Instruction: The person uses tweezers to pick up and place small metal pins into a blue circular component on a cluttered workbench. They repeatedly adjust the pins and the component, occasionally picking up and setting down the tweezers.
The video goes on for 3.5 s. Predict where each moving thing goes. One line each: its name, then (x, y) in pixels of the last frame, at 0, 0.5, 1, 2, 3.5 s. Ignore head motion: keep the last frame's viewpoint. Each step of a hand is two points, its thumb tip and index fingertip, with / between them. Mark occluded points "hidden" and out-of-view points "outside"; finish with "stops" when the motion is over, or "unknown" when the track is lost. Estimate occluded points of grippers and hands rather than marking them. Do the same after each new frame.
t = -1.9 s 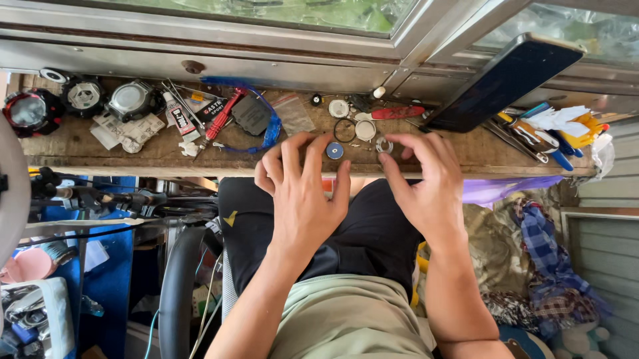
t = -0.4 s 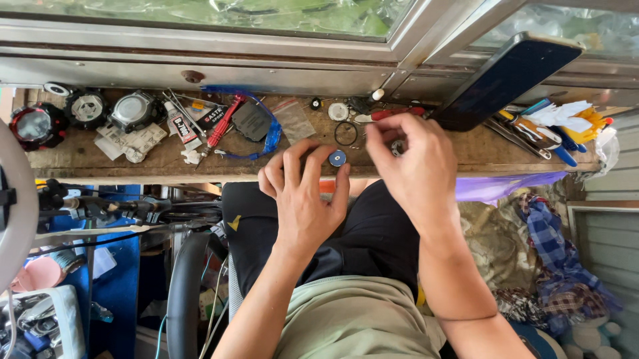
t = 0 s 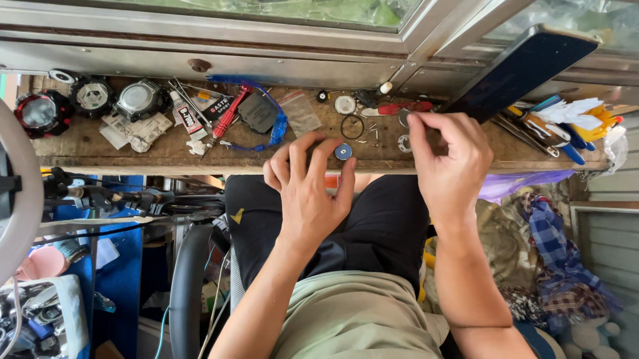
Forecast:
round silver watch case back: (404, 118) (392, 134) (390, 133) (394, 129) (394, 129)
left hand: (351, 159)/(340, 146) (353, 160)/(343, 144) (351, 159)/(346, 146) (332, 180)/(314, 156) (247, 176)/(247, 187)
right hand: (412, 116)/(413, 120) (392, 139)/(395, 133) (399, 144)/(394, 131) (413, 149)/(415, 137) (559, 158)/(558, 151)

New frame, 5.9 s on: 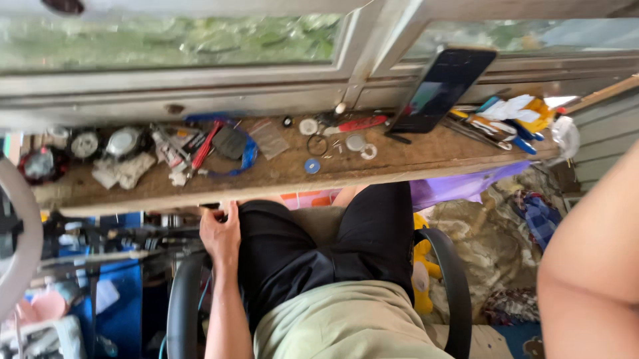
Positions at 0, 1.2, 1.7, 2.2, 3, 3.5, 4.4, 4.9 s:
black tweezers: hidden hidden hidden (436, 157) (385, 177) (387, 166) (378, 160) (369, 163)
left hand: (233, 204)/(222, 215) (266, 228)/(250, 224) (268, 229)/(240, 211) (262, 223)/(240, 206) (254, 208)/(233, 211) (246, 209)/(228, 213) stops

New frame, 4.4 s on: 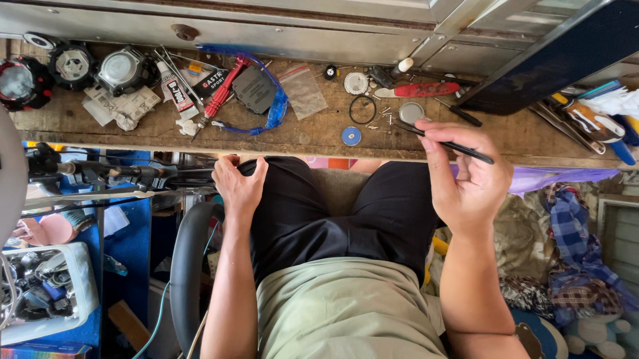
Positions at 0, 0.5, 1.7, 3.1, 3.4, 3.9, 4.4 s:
black tweezers: (444, 143) (432, 146) (425, 134) (457, 123) (459, 130) (466, 139) (474, 147)
tiny metal pin: (372, 127) (372, 127) (368, 127) (393, 125) (393, 136) (403, 142) (408, 147)
left hand: (261, 161)/(238, 161) (261, 162)/(241, 160) (322, 190)/(308, 182) (373, 149)/(356, 131) (393, 148)/(388, 138) (412, 149)/(408, 141) (413, 152)/(412, 154)
right hand: (425, 137)/(431, 137) (412, 140)/(419, 140) (411, 133)/(414, 131) (452, 121)/(456, 116) (455, 131)/(459, 125) (462, 139)/(467, 131) (468, 146)/(471, 138)

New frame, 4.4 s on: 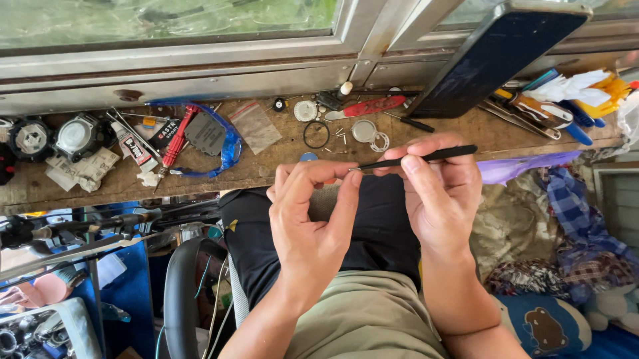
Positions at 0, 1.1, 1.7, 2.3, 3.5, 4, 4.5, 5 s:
black tweezers: (417, 159) (406, 197) (403, 196) (407, 194) (403, 193) (405, 192) (402, 187) (391, 174)
left hand: (355, 175)/(355, 177) (338, 169)/(340, 164) (336, 175)/(340, 166) (338, 174)/(343, 168) (338, 173)/(341, 170) (340, 174)/(342, 175) (346, 167)/(343, 163) (324, 176)/(293, 158)
right hand: (411, 159)/(414, 151) (400, 196)/(399, 200) (391, 191)/(390, 198) (398, 187)/(397, 195) (394, 187)/(392, 195) (397, 185)/(394, 195) (396, 177)/(393, 189) (385, 167)/(383, 175)

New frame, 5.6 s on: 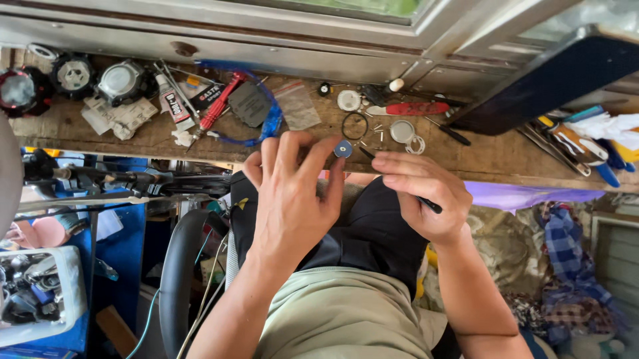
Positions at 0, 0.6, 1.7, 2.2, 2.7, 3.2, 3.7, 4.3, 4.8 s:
black tweezers: (399, 179) (383, 185) (381, 186) (381, 186) (385, 181) (419, 175) (425, 192) (387, 170) (378, 174)
blue round watch dial: (342, 149) (334, 148) (332, 147) (333, 147) (338, 146) (345, 144) (343, 148) (331, 152) (328, 149)
right hand: (397, 172)/(389, 181) (382, 192)/(373, 188) (370, 191)/(370, 190) (372, 192)/(368, 190) (375, 189)/(377, 184) (412, 174)/(423, 179) (420, 190)/(417, 175) (378, 165)/(370, 150) (366, 163)/(356, 157)

